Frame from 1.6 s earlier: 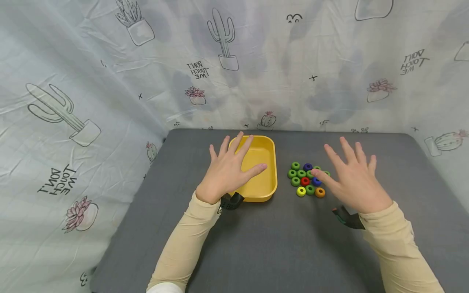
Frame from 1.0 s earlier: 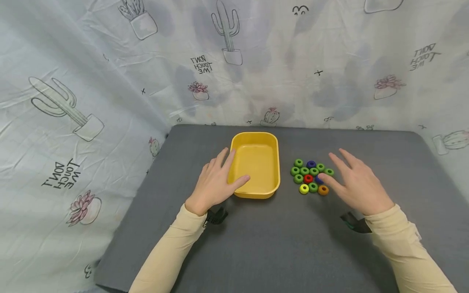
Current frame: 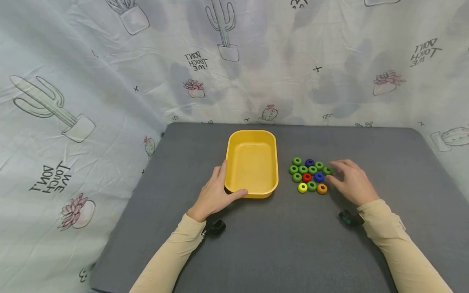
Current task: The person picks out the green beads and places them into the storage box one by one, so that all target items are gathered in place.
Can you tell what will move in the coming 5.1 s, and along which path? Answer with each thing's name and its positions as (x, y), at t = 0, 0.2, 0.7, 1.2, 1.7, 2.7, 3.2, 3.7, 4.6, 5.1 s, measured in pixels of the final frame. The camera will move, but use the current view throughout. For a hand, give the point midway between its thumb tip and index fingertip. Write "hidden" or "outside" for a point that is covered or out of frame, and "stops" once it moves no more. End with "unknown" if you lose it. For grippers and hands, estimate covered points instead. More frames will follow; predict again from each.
green bead: (328, 171) (328, 171) (327, 171) (327, 174) (329, 172) (269, 144) (248, 146) (242, 149) stops
right hand: (328, 171) (326, 172) (325, 173) (325, 176) (327, 174) (267, 145) (245, 147) (239, 150) (238, 150) (239, 145)

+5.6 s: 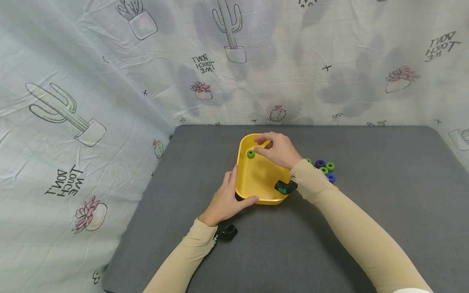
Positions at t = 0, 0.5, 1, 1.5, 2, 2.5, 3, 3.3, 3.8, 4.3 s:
right hand: (252, 146) (271, 156) (302, 163) (319, 167) (332, 161) (333, 164) stops

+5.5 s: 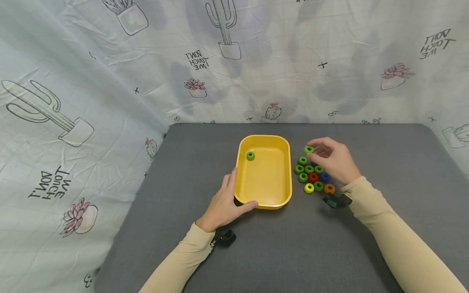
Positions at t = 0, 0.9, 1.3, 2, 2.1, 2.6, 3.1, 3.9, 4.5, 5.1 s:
green bead: (309, 150) (262, 143) (257, 149) (258, 154) stops
right hand: (306, 150) (260, 143) (254, 150) (255, 155) (255, 155) (255, 153) (260, 142) (297, 150) (316, 160) (317, 176)

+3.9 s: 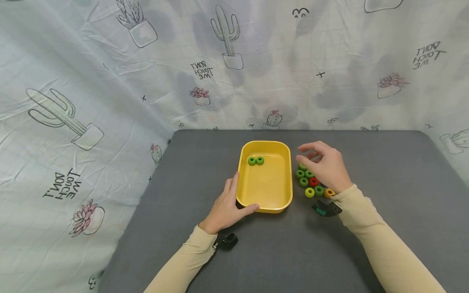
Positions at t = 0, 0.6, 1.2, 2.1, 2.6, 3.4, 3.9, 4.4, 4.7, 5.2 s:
green bead: (319, 190) (319, 190) (319, 190) (319, 190) (319, 190) (319, 190) (319, 191) (321, 188) (329, 187) (340, 187)
right hand: (297, 154) (315, 164) (317, 180) (316, 188) (314, 192) (315, 194) (316, 194) (319, 191) (327, 190) (338, 190)

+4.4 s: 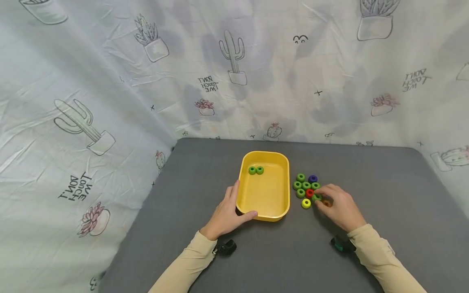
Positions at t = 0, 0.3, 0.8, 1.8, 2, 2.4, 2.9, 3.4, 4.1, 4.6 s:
green bead: (317, 198) (324, 197) (335, 198) (311, 186) (304, 184) (286, 179) (281, 175) (273, 172) (258, 167) (252, 171)
right hand: (315, 200) (322, 200) (333, 200) (307, 189) (301, 188) (285, 182) (279, 178) (271, 175) (255, 169) (249, 174)

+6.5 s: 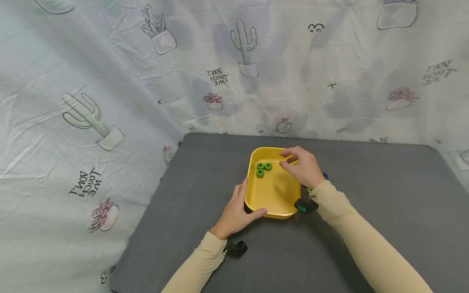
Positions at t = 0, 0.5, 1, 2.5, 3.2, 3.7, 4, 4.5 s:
right hand: (279, 160) (301, 165) (311, 177) (308, 193) (308, 194) (307, 192) stops

